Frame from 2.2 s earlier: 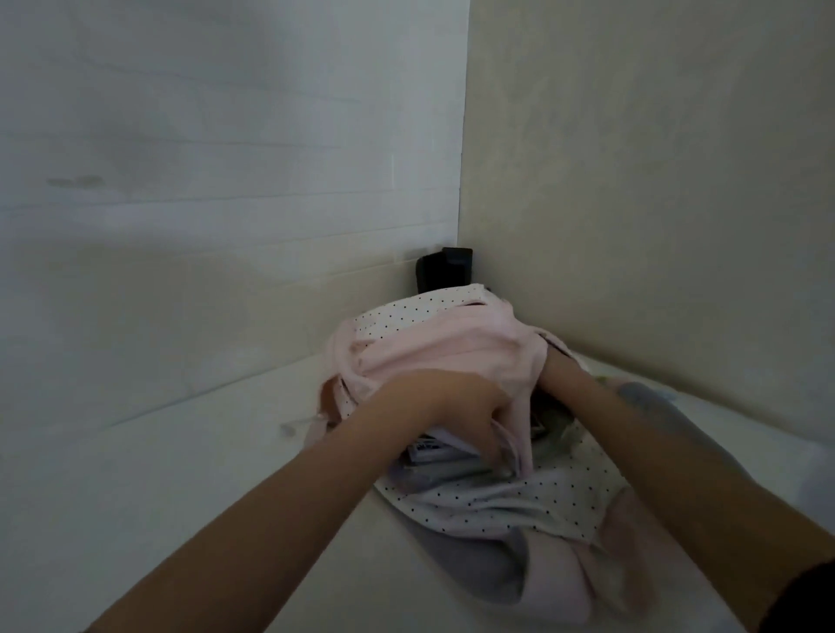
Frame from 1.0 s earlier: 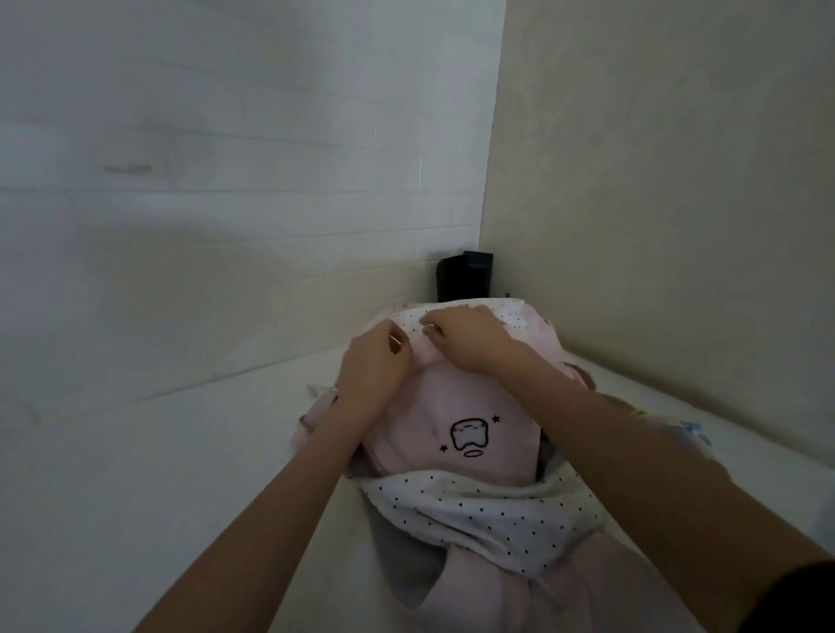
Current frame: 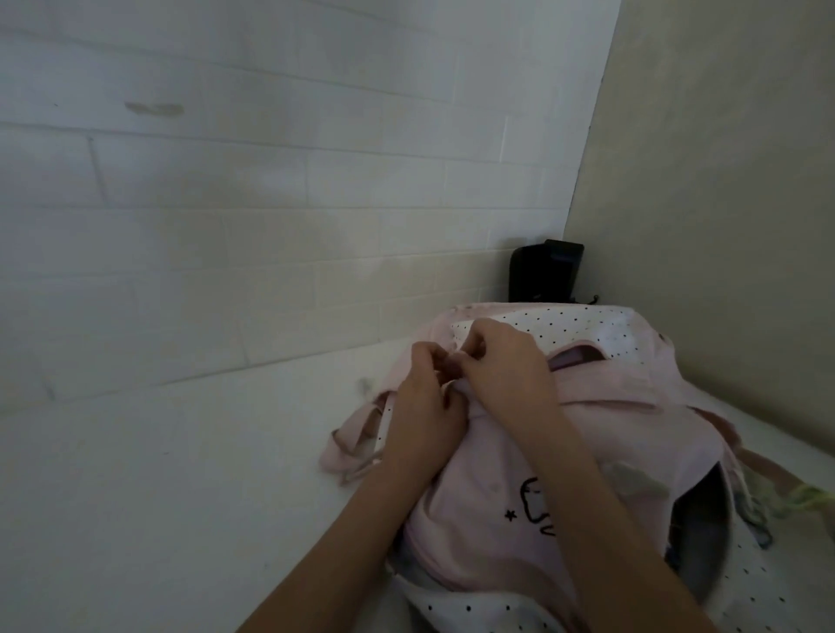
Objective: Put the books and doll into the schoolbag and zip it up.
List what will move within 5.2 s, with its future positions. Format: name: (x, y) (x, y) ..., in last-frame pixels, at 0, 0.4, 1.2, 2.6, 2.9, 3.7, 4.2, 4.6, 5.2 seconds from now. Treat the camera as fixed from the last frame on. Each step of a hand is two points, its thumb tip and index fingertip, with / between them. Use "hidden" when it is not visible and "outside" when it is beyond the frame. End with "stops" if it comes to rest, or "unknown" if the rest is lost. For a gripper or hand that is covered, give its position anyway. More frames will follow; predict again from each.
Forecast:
pink and white polka-dot backpack: (548, 463) (547, 470) (552, 465) (571, 483) (579, 496) (546, 485) (574, 514) (564, 478) (555, 470)
left hand: (452, 385)/(451, 358) (453, 385)/(460, 372) (539, 360)/(552, 323) (413, 475)/(402, 533) (386, 483)/(400, 500) (449, 475)/(479, 433) (576, 432)/(544, 493) (532, 445)/(495, 487) (775, 578)/(671, 576)
right hand: (454, 350)/(466, 354) (474, 336)/(493, 341) (574, 337)/(572, 325) (456, 521)/(405, 447) (435, 492)/(416, 494) (623, 522)/(612, 535) (607, 473)/(674, 574) (762, 497)/(745, 514) (738, 505)/(767, 532)

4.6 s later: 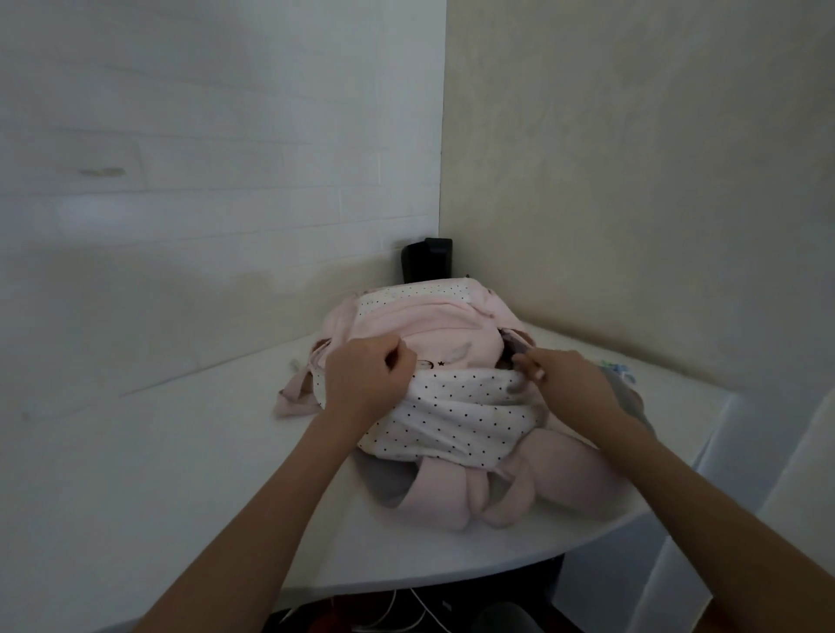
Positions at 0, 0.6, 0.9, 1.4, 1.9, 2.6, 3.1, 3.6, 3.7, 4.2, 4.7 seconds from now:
pink and white polka-dot backpack: (431, 368) (430, 370) (427, 363) (422, 374) (416, 378) (421, 376) (392, 392) (390, 312) (389, 279) (424, 290) (412, 302)
left hand: (404, 344)/(391, 373) (531, 389)/(488, 403) (517, 380)/(480, 389) (538, 403)/(498, 404) (493, 404)/(464, 401) (396, 325)/(368, 349) (302, 377)/(289, 390) (324, 151)/(318, 165) (353, 99)/(351, 103) (447, 175)/(455, 156) (359, 271)/(352, 276)
right hand: (529, 358)/(527, 371) (518, 364)/(531, 373) (555, 330)/(566, 342) (513, 368)/(509, 359) (495, 335)/(495, 333) (443, 353)/(448, 348) (376, 298)/(373, 313) (431, 285)/(441, 303) (437, 283)/(450, 294) (472, 271)/(483, 248) (460, 268)/(495, 274)

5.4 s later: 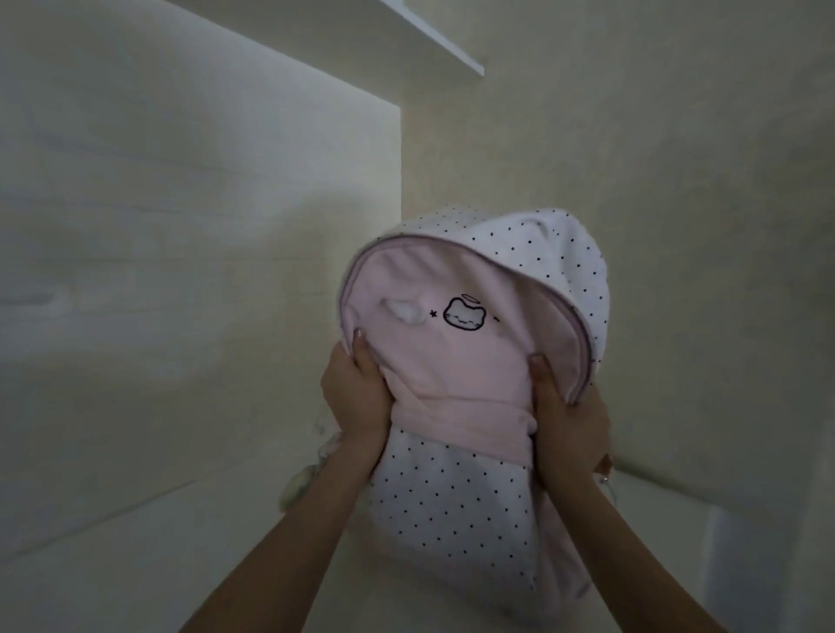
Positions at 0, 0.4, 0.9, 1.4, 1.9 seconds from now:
pink and white polka-dot backpack: (467, 407) (615, 417) (622, 413) (613, 407) (611, 396)
left hand: (353, 330)/(369, 351) (530, 373)/(517, 369) (625, 402)/(608, 364) (589, 465)/(572, 416) (585, 420)/(571, 380)
right hand: (540, 355)/(548, 373) (685, 377)/(699, 403) (639, 406)/(635, 370) (598, 472)/(595, 429) (611, 425)/(618, 384)

